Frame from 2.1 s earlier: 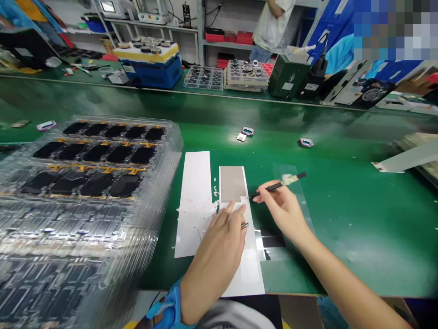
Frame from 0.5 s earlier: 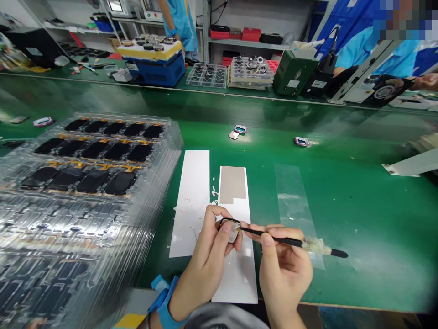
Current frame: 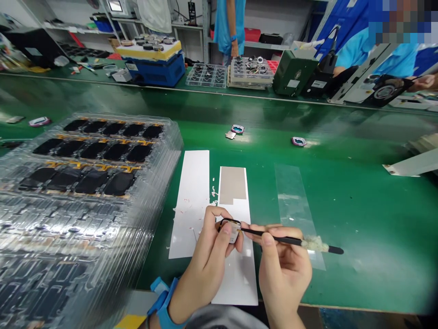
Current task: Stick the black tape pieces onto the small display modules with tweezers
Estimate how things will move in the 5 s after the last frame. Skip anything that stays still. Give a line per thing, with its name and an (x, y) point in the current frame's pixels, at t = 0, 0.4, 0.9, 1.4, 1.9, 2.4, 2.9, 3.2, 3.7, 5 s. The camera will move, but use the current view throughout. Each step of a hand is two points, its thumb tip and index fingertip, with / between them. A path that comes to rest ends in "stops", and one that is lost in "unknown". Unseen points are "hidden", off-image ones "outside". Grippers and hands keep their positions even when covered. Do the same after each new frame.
black tweezers with taped handle: (292, 241) (293, 242) (285, 233) (340, 250) (314, 259) (314, 258) (334, 260) (338, 262) (347, 286) (319, 274)
small black display module: (230, 230) (231, 230) (229, 229) (231, 233) (261, 258) (260, 254) (256, 250) (254, 250) (250, 246) (250, 234)
left hand: (226, 218)/(233, 226) (226, 219)/(232, 226) (231, 223)/(231, 231) (238, 228)/(231, 229) (261, 259)/(263, 263) (259, 258)/(261, 262) (258, 251)/(262, 256) (259, 255)/(267, 255) (254, 247)/(265, 232) (248, 239)/(258, 211)
right hand: (265, 233)/(266, 234) (263, 233)/(265, 234) (264, 231)/(264, 229) (300, 241)/(312, 243) (286, 259)/(289, 255) (286, 259)/(290, 255) (303, 254)/(310, 254) (307, 254)/(315, 255) (298, 263)/(317, 274) (279, 250)/(295, 261)

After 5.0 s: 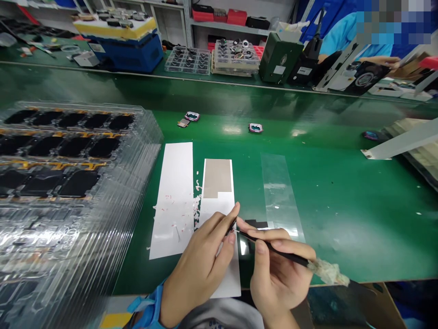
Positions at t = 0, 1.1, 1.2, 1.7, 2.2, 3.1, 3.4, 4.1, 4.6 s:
black tweezers with taped handle: (298, 260) (295, 263) (294, 263) (295, 262) (309, 227) (278, 123) (279, 155) (231, 312) (213, 261)
small black display module: (231, 227) (229, 226) (228, 226) (228, 227) (221, 229) (258, 128) (221, 125) stops
small black display module: outside outside outside outside outside outside (8, 181) (159, 282) (183, 231)
left hand: (231, 232)/(242, 202) (231, 233)/(240, 202) (230, 233)/(240, 202) (227, 231)/(242, 206) (218, 225)/(228, 208) outside outside (171, 285)/(181, 291) (194, 226)/(198, 233)
right hand: (261, 240)/(276, 250) (257, 243)/(270, 250) (256, 243)/(269, 249) (260, 243)/(273, 251) (272, 223)/(263, 223) (264, 127)/(274, 138) (261, 161)/(272, 168) (195, 281)/(195, 274) (206, 228)/(199, 227)

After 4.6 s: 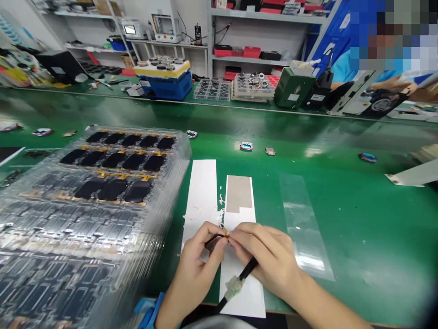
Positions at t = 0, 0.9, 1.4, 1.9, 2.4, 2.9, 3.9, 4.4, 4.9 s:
black tweezers with taped handle: (245, 272) (247, 226) (256, 225) (254, 237) (254, 236) (250, 234) (269, 197) stops
small black display module: (215, 241) (203, 231) (216, 240) (216, 241) (217, 241) (217, 242) (245, 237) stops
left hand: (224, 237)/(227, 245) (206, 226)/(204, 230) (222, 238)/(219, 241) (219, 240)/(219, 241) (218, 237)/(220, 241) (224, 237)/(220, 241) (244, 237)/(251, 234) stops
right hand: (236, 240)/(230, 238) (242, 227)/(230, 225) (225, 237)/(228, 246) (225, 236)/(228, 245) (225, 236)/(228, 247) (225, 234)/(228, 245) (248, 200)/(253, 202) stops

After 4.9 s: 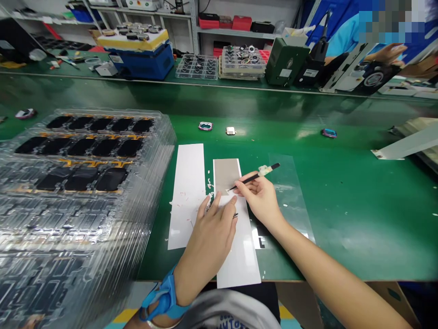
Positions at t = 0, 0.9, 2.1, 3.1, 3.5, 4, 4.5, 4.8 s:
black tweezers with taped handle: (254, 177) (293, 218) (283, 219) (311, 244) (309, 242) (342, 251) (334, 274) (313, 258)
small black display module: (233, 216) (223, 217) (225, 222) (253, 242) (253, 243) (252, 241) (242, 235) (243, 227)
left hand: (233, 217)/(237, 213) (232, 215)/(228, 218) (220, 213)/(224, 218) (259, 244)/(260, 250) (258, 244)/(260, 251) (259, 244)/(265, 246) (250, 233)/(264, 215) (247, 231)/(256, 199)
right hand: (235, 181)/(240, 183) (266, 210)/(274, 213) (254, 214)/(261, 217) (281, 246)/(284, 242) (282, 244)/(285, 242) (312, 242)/(320, 245) (290, 248)/(306, 260) (274, 237)/(289, 245)

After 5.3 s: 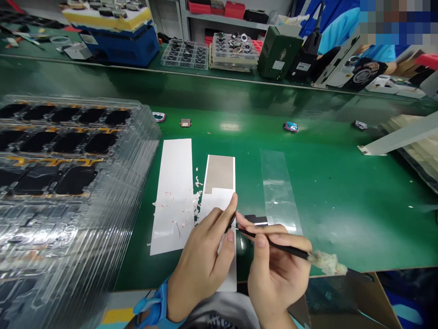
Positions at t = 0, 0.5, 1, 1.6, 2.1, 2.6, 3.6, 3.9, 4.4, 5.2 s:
black tweezers with taped handle: (298, 252) (296, 247) (296, 246) (295, 246) (292, 249) (292, 249) (290, 252) (290, 250) (251, 216) (258, 150)
small black display module: (231, 222) (229, 219) (232, 218) (234, 216) (231, 218) (231, 217) (234, 220) (233, 218) (220, 207) (229, 118)
small black display module: (7, 180) (7, 180) (7, 180) (7, 180) (7, 180) (7, 180) (7, 180) (7, 180) (7, 180) outside
left hand: (229, 230)/(237, 192) (229, 228)/(236, 191) (229, 226)/(237, 192) (227, 225)/(238, 193) (226, 227)/(239, 195) (226, 228)/(238, 193) (225, 227)/(238, 193) (225, 227)/(237, 195) (215, 227)/(209, 185) outside
right hand: (260, 234)/(273, 242) (259, 231)/(270, 237) (260, 230)/(270, 236) (258, 231)/(268, 236) (255, 231)/(265, 238) (256, 232)/(267, 238) (253, 235)/(263, 241) (251, 235)/(261, 241) (233, 199)/(240, 206) (248, 148)/(254, 157)

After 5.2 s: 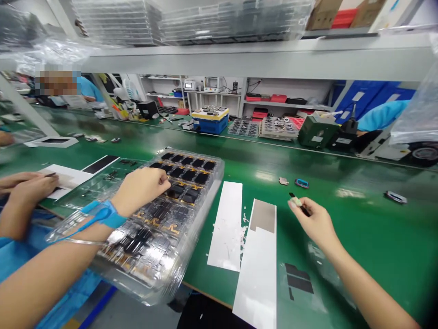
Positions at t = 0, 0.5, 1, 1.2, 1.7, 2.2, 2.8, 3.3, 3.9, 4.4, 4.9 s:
black tweezers with taped handle: (300, 205) (279, 279) (256, 265) (253, 267) (262, 247) (270, 233) (270, 241) (270, 241) (288, 219) (282, 219) (283, 219)
small black display module: (164, 187) (241, 256) (237, 250) (238, 250) (229, 245) (237, 249) (238, 250) (238, 249) (250, 255) (264, 260) (265, 260)
left hand: (171, 176)/(166, 184) (250, 253)/(253, 262) (246, 244)/(249, 246) (246, 245)/(249, 248) (234, 234)/(233, 241) (242, 243)/(238, 248) (242, 242)/(241, 247) (244, 242)/(242, 248) (252, 252)/(253, 253) (258, 256)/(266, 251) (259, 255)/(266, 248)
right hand: (291, 201)/(296, 210) (260, 252)/(258, 244) (257, 241)/(250, 235) (258, 244)/(248, 242) (262, 250)/(252, 248) (249, 240)/(250, 251) (249, 241)/(250, 251) (248, 241)/(250, 252) (281, 215)/(270, 227) (264, 217)/(265, 222) (265, 216)/(267, 221)

